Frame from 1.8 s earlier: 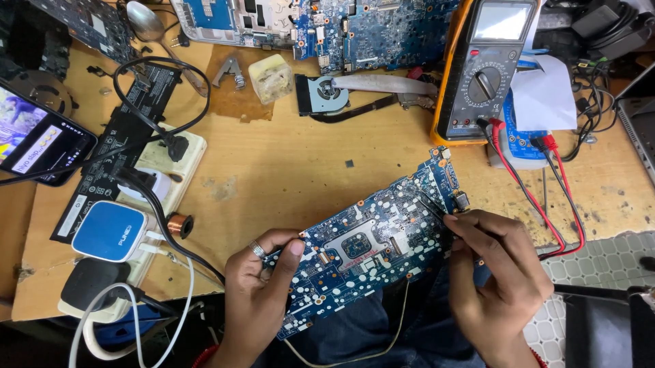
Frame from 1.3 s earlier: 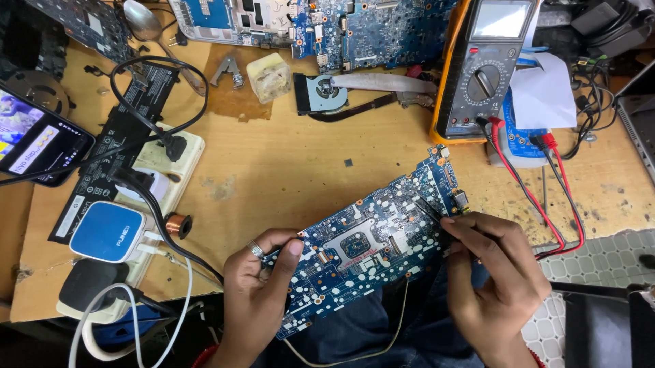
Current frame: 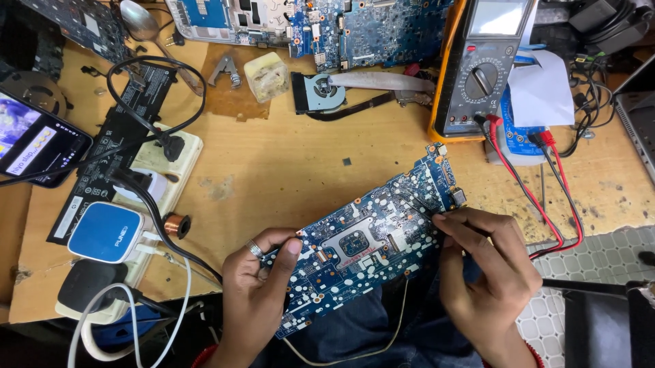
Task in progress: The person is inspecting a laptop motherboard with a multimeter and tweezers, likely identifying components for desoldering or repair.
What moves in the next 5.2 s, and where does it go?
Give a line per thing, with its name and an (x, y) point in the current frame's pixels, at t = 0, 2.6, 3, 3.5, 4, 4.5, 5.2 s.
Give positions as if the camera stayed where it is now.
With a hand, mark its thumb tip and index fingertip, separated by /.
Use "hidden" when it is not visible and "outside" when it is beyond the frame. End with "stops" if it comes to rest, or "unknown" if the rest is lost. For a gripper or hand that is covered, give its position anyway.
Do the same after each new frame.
black tweezers: (434, 215) (546, 169) (341, 137) (292, 114) stops
left hand: (296, 242)/(307, 240) (352, 284)/(348, 276) (345, 279)/(337, 282) (346, 283)/(336, 275) stops
right hand: (459, 233)/(439, 218) (532, 198)/(540, 170) (348, 145)/(342, 131) (293, 118)/(288, 108) (298, 118)/(290, 120) (297, 116)/(290, 107) (299, 119)/(291, 118)

